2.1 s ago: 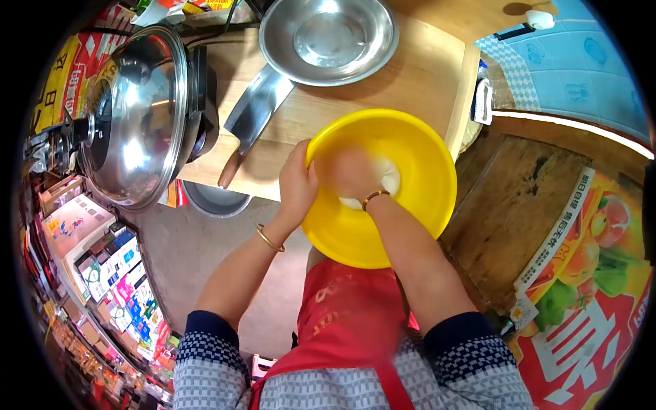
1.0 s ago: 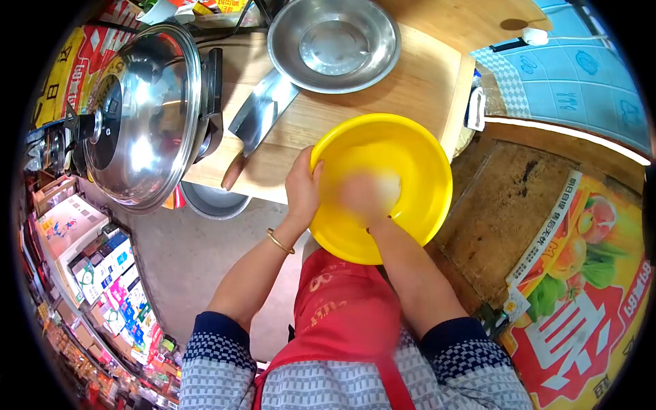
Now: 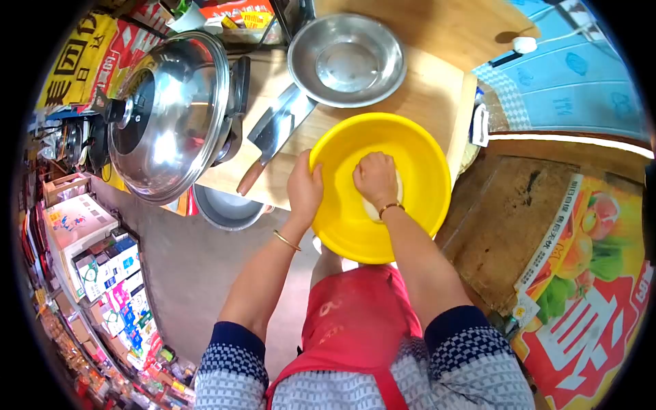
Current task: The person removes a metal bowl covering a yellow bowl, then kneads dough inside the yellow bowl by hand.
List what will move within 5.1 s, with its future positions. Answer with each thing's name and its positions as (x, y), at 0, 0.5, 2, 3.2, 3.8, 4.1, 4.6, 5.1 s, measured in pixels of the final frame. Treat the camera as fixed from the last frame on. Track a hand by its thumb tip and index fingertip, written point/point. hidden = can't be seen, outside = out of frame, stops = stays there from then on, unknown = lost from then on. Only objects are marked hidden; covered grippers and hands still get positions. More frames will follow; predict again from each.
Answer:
white dough ball: (382, 195) (378, 182) (376, 180) (386, 208) (379, 184) (375, 184) (388, 191) (382, 183)
right hand: (355, 172)/(360, 172) (347, 156)/(353, 160) (340, 161)/(346, 163) (361, 200)/(369, 198) (342, 181)/(348, 182) (333, 179)/(338, 179) (350, 185)/(357, 182) (342, 158)/(350, 162)

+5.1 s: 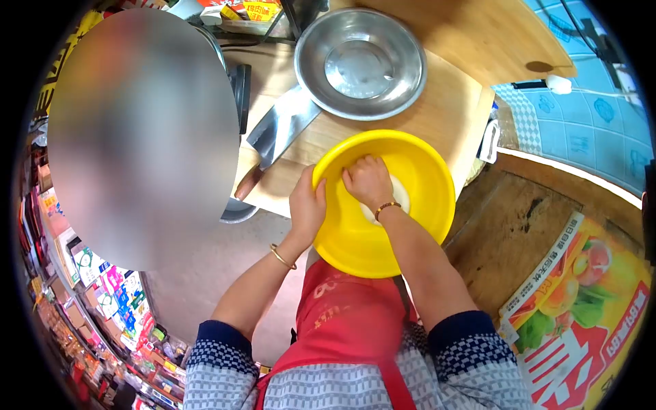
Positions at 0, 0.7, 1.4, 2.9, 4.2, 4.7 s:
white dough ball: (385, 200) (385, 216) (381, 200) (394, 208) (385, 209) (380, 194)
right hand: (346, 171)/(354, 174) (358, 200)/(369, 197) (344, 186)/(351, 188) (364, 217)/(369, 214) (355, 199)/(361, 195) (351, 171)/(357, 172)

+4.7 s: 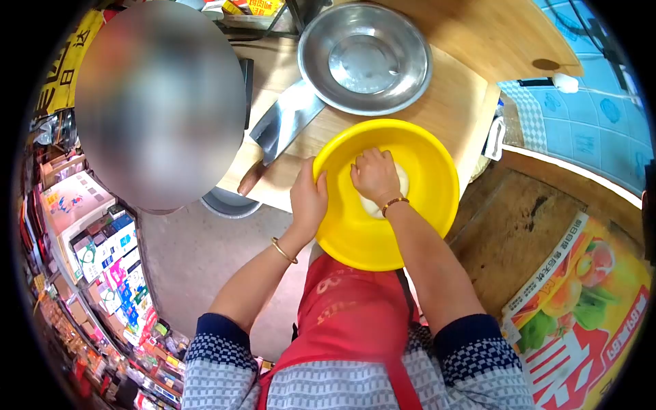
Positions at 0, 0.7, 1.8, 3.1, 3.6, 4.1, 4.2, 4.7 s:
white dough ball: (384, 190) (398, 201) (382, 183) (387, 187) (376, 185) (384, 193) (385, 190) (387, 187)
right hand: (355, 167)/(361, 167) (358, 195)/(367, 191) (331, 181)/(337, 180) (350, 189)/(355, 190) (330, 183)/(336, 181) (357, 173)/(365, 169) (359, 167)/(366, 166) (355, 153)/(362, 158)

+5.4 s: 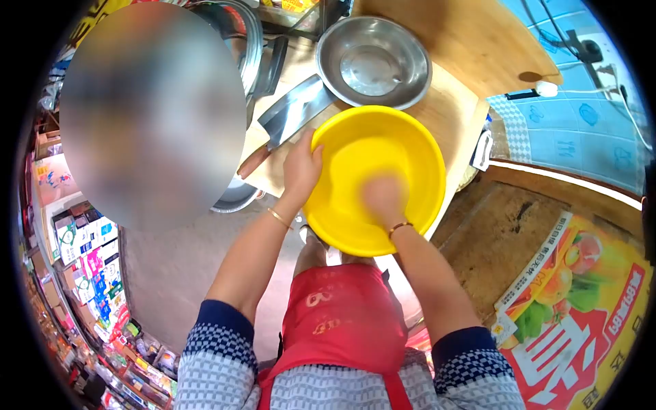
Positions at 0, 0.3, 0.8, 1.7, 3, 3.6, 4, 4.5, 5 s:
white dough ball: (386, 197) (386, 180) (383, 174) (398, 202) (380, 178) (378, 184) (376, 178) (375, 194) (378, 189)
right hand: (361, 186)/(369, 189) (358, 163)/(362, 168) (346, 152)/(351, 154) (364, 211)/(372, 210) (334, 190)/(339, 189) (355, 151)/(359, 156) (347, 148)/(354, 154) (355, 164)/(359, 164) (353, 179)/(356, 176)

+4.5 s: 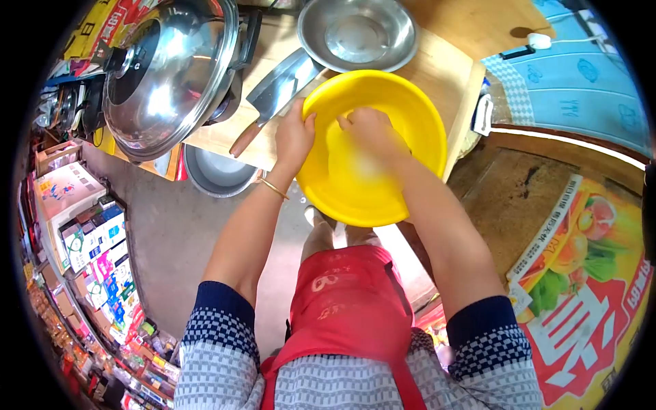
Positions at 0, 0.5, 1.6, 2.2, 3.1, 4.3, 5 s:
white dough ball: (370, 160) (375, 157) (373, 153) (382, 155) (369, 141) (367, 142) (376, 149)
right hand: (346, 130)/(351, 130) (348, 149)/(351, 146) (336, 133)/(344, 134) (348, 156)/(354, 156) (320, 142)/(325, 143) (337, 112)/(345, 118) (347, 143)/(351, 147)

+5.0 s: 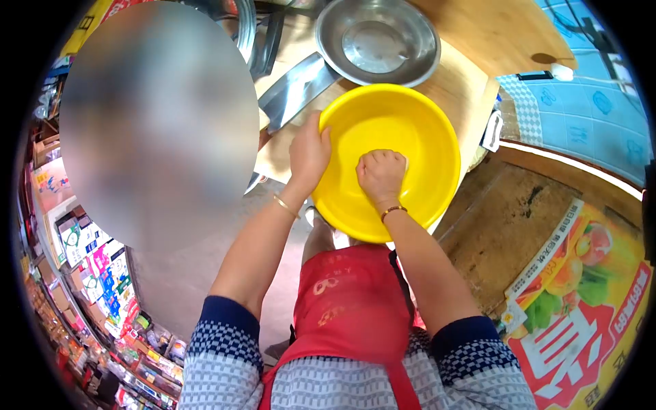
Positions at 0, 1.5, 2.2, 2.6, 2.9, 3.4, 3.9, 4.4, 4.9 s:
white dough ball: (391, 167) (394, 193) (387, 160) (380, 160) (383, 152) (379, 161) stops
right hand: (362, 159)/(366, 163) (363, 187)/(371, 184) (354, 152)/(358, 156) (339, 145)/(344, 148) (342, 171)/(347, 170) (351, 128)/(355, 131) (347, 127)/(354, 131) (368, 170)/(375, 170) (348, 136)/(353, 140)

